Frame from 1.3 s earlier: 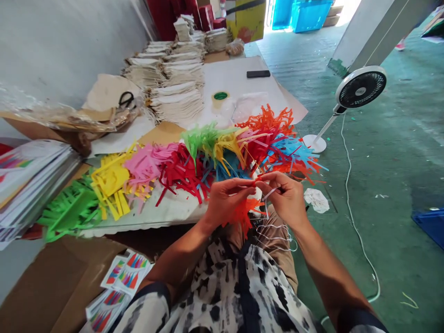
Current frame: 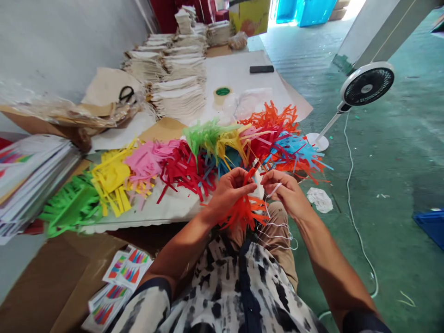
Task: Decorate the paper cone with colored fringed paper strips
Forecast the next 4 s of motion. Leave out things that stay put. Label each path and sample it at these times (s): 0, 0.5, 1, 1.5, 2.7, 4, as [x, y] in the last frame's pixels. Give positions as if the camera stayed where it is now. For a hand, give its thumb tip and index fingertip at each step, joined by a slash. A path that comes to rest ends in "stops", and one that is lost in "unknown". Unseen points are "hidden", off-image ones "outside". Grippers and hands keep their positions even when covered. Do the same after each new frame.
orange paper tassel: [244, 207] [248, 210] [244, 206] [248, 207] [253, 213] [275, 203]
blue paper tassel: [295, 147] [295, 147] [295, 147] [295, 147] [295, 147] [285, 127]
white string: [273, 223] [273, 224] [274, 225] [274, 224] [278, 224] [283, 238]
left hand: [259, 186]/[250, 182] [264, 191]/[253, 186] [248, 172]/[247, 180] [253, 174]/[250, 181] [264, 167]/[264, 166] [242, 102]/[235, 111]
right hand: [266, 188]/[263, 185] [265, 189]/[262, 186] [264, 185]/[263, 187] [267, 178]/[264, 180] [268, 181]/[262, 183] [300, 152]/[289, 154]

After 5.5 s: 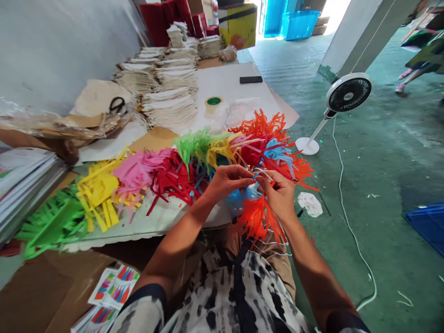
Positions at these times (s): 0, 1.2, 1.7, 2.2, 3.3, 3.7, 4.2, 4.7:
blue paper tassel: [239, 196] [240, 195] [240, 193] [242, 193] [241, 196] [243, 198] [257, 184] [248, 186]
white string: [269, 244] [271, 247] [272, 245] [274, 245] [274, 246] [274, 245] [275, 243] [275, 233]
left hand: [257, 183]/[252, 179] [247, 173]/[245, 179] [247, 173]/[250, 170] [249, 174]/[248, 171] [249, 174]/[249, 173] [256, 173]/[252, 173] [262, 174]/[262, 173] [248, 177]/[244, 186]
right hand: [258, 178]/[255, 174] [256, 180]/[249, 178] [257, 180]/[251, 179] [263, 182]/[259, 179] [258, 183]/[253, 178] [260, 183]/[256, 181] [268, 173]/[266, 177] [279, 168]/[277, 175]

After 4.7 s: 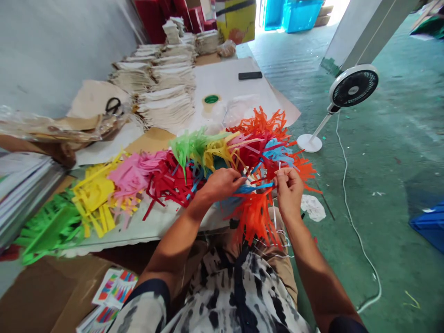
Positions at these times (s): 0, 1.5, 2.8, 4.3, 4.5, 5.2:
orange paper tassel: [257, 215] [257, 208] [261, 220] [263, 223] [263, 224] [265, 220]
blue paper tassel: [246, 190] [234, 187] [240, 193] [237, 196] [237, 197] [261, 196]
red paper tassel: [251, 154] [250, 155] [256, 168] [252, 180] [254, 181] [255, 193]
white string: [275, 240] [277, 240] [277, 250] [279, 247] stops
left hand: [247, 179]/[242, 189] [253, 153]/[255, 149] [260, 168]/[255, 166] [257, 169]/[258, 167] [262, 175]/[261, 171] [265, 170]/[264, 167]
right hand: [279, 170]/[277, 178] [258, 160]/[254, 162] [259, 175]/[257, 179] [260, 176]/[260, 181] [261, 179]/[262, 184] [267, 173]/[264, 175]

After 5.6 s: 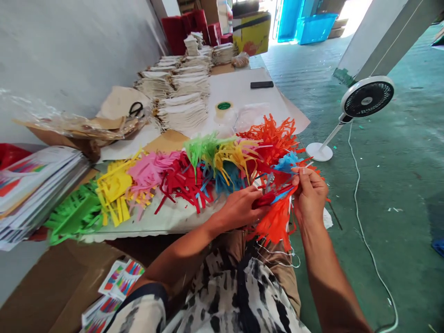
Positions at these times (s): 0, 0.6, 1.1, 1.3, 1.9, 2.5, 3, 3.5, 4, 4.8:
blue paper tassel: [279, 196] [260, 217] [259, 222] [259, 223] [259, 221] [260, 223] [263, 224] [264, 231] stops
red paper tassel: [264, 200] [252, 204] [250, 205] [249, 205] [248, 206] [249, 207] [253, 206] [250, 211] [248, 211] [252, 210]
pink paper tassel: [248, 147] [248, 147] [248, 147] [248, 147] [248, 147] [237, 143] [232, 122] [257, 184] [254, 184] [254, 180]
yellow paper tassel: [232, 154] [232, 154] [236, 156] [228, 156] [225, 155] [222, 154] stops
left hand: [269, 209]/[265, 206] [233, 164]/[232, 145] [235, 152]/[240, 155] [227, 153]/[232, 156] [234, 161]/[242, 163] [230, 131]/[230, 132] [212, 100]/[213, 101] [272, 171]/[265, 169] [269, 176]/[260, 170] [260, 164]/[258, 172]
right hand: [303, 168]/[294, 170] [291, 167]/[284, 171] [280, 170]/[274, 173] [276, 171]/[270, 173] [258, 168]/[256, 171] [259, 167]/[256, 170] [279, 160]/[273, 159] [275, 164]/[267, 165] [271, 165]/[264, 169] [263, 171]/[263, 180]

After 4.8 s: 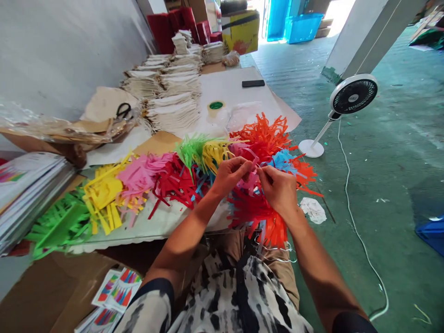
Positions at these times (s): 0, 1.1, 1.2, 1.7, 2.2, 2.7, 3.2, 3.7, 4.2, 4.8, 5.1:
blue paper tassel: [261, 229] [266, 195] [267, 190] [267, 194] [267, 193] [260, 231] [259, 231] [258, 232] stops
red paper tassel: [248, 209] [248, 213] [246, 214] stops
pink paper tassel: [248, 179] [253, 192] [253, 191] [240, 188] [240, 187] [242, 190] [246, 190] [244, 193] stops
yellow paper tassel: [216, 153] [216, 153] [216, 153] [215, 153] [210, 153] [239, 170] [243, 172] [242, 178] stops
left hand: [254, 163]/[252, 171] [263, 176]/[259, 171] [265, 184]/[261, 177] [220, 171]/[224, 174] [222, 147]/[219, 146] [260, 170]/[257, 171] [259, 173]/[254, 168] [258, 175]/[256, 177] [257, 170]/[256, 167] [254, 168]/[249, 169] [252, 164]/[249, 171]
right hand: [257, 169]/[257, 178] [261, 170]/[261, 173] [268, 167]/[266, 171] [263, 168]/[263, 176] [264, 168]/[263, 172] [260, 167]/[256, 170] [260, 167]/[258, 168] [256, 171]/[254, 172] [258, 169]/[255, 169] [255, 168]/[253, 170] [251, 170]/[252, 176]

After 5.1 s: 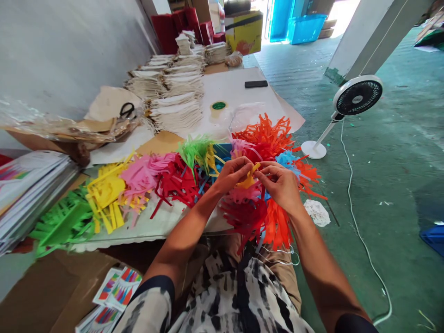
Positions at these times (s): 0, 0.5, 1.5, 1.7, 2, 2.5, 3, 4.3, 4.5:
blue paper tassel: [262, 237] [262, 237] [268, 194] [268, 191] [269, 191] [267, 192] [263, 201] hidden hidden
yellow paper tassel: [248, 179] [249, 182] [244, 176] [240, 181] [237, 179] [236, 180] [245, 189] stops
light green paper tassel: [194, 151] [194, 151] [194, 151] [194, 151] [192, 153] [181, 156] [237, 183] [234, 179] [234, 178]
left hand: [255, 166]/[252, 172] [260, 174]/[256, 173] [266, 180]/[261, 171] [250, 177]/[248, 175] [188, 174]/[197, 175] [178, 152]/[183, 152] [252, 174]/[249, 184] [240, 176]/[244, 172] [244, 177]/[243, 175]
right hand: [255, 172]/[256, 177] [257, 175]/[257, 182] [267, 169]/[266, 169] [272, 167]/[269, 169] [270, 165]/[268, 167] [266, 168]/[264, 169] [253, 175]/[251, 174] [250, 176]/[248, 177] [249, 176]/[247, 173]

